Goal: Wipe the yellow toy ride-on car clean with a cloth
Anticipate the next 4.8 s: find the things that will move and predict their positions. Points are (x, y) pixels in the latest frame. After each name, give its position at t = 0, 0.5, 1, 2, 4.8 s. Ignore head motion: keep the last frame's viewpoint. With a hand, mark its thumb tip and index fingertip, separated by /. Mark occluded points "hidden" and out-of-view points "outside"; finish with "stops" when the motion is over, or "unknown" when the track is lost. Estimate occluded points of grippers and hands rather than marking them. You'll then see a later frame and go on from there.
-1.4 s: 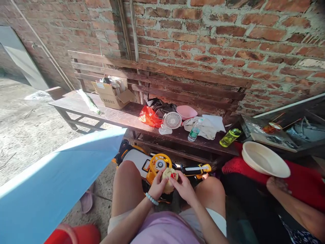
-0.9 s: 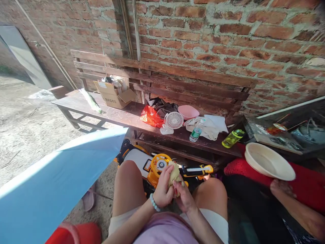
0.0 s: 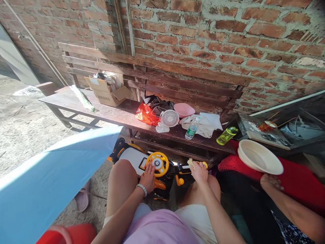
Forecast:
pale yellow cloth with a red patch: (192, 164) (182, 164) (198, 163) (198, 173) (178, 176)
right hand: (193, 165)/(193, 163) (183, 168)/(181, 166) (199, 162)/(198, 162) (199, 172)/(198, 169) (182, 181)/(177, 177)

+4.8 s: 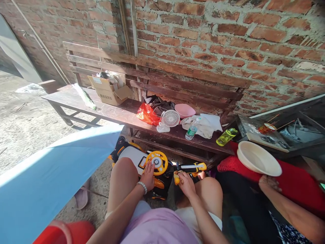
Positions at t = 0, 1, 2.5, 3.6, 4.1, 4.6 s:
pale yellow cloth with a red patch: (178, 176) hidden (185, 162) (173, 165) (176, 164) (179, 163)

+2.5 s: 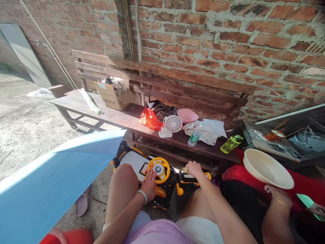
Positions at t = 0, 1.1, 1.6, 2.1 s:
pale yellow cloth with a red patch: (187, 169) (175, 172) (178, 171) (182, 170)
right hand: (189, 168)/(186, 170) (179, 173)/(178, 173) unknown

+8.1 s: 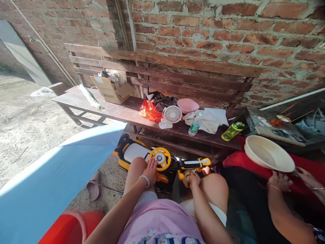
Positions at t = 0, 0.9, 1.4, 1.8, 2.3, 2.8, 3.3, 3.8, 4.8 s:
pale yellow cloth with a red patch: (187, 178) (185, 173) (184, 171) (183, 173) (193, 174) (190, 172) (187, 170) (185, 167) (186, 170)
left hand: (153, 178)/(157, 157) (157, 168)/(158, 155) stops

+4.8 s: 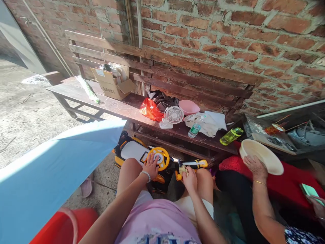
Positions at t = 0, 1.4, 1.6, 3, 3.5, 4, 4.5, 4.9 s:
pale yellow cloth with a red patch: (183, 171) (179, 156) (176, 159) (197, 161) (184, 163) (196, 165) (194, 169) (188, 165)
right hand: (185, 172)/(184, 170) (180, 156)/(178, 157) (177, 158)/(175, 159) (198, 159)/(198, 159) (185, 164)/(184, 166) (196, 162)/(195, 162) (192, 162)/(190, 162) (182, 161)/(185, 161)

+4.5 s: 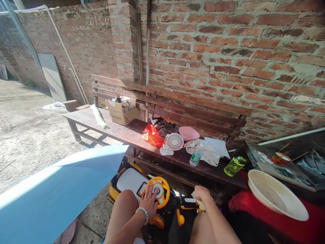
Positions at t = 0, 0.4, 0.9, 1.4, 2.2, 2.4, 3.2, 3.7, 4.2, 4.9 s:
pale yellow cloth with a red patch: (200, 204) (192, 198) (173, 188) (174, 187) (176, 186) (175, 184) (179, 184) (181, 185) (190, 189) (186, 200)
right hand: (196, 193)/(195, 193) (185, 192)/(188, 192) (171, 185)/(174, 187) unknown

